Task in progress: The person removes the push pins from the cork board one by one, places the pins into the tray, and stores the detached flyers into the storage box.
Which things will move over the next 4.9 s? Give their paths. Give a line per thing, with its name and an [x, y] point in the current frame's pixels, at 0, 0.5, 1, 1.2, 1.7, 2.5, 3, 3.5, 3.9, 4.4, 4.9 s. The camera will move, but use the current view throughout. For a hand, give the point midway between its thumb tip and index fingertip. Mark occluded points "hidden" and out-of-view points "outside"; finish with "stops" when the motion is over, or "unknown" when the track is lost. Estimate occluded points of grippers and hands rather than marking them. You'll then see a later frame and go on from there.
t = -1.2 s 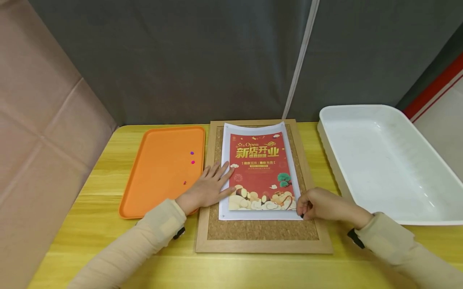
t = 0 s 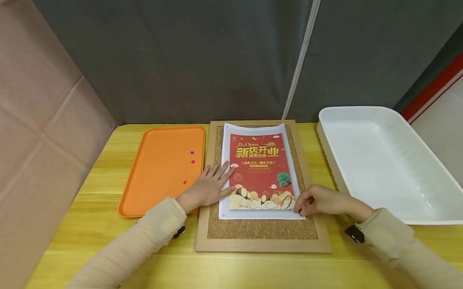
black push pin: [300, 212] [289, 197] [272, 191] [261, 189] [223, 183] [191, 186] [185, 188] [186, 191] [182, 188] stops
right hand: [299, 215] [291, 201] [272, 195] [261, 191] [223, 186] [191, 188] [184, 192] [183, 193] [183, 193] [196, 181] [243, 161]

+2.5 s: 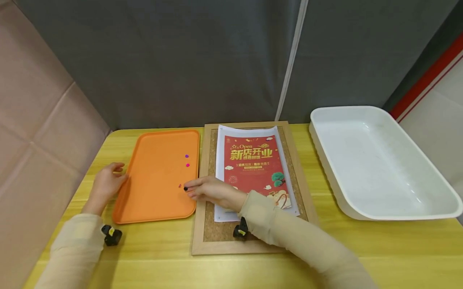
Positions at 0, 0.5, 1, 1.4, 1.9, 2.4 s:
black push pin: [186, 189] [180, 192] [181, 194] [177, 191] stops
left hand: [123, 170] [126, 172] [125, 173] [125, 174] [124, 171] [143, 160]
right hand: [186, 191] [179, 195] [178, 196] [179, 196] [190, 184] [237, 163]

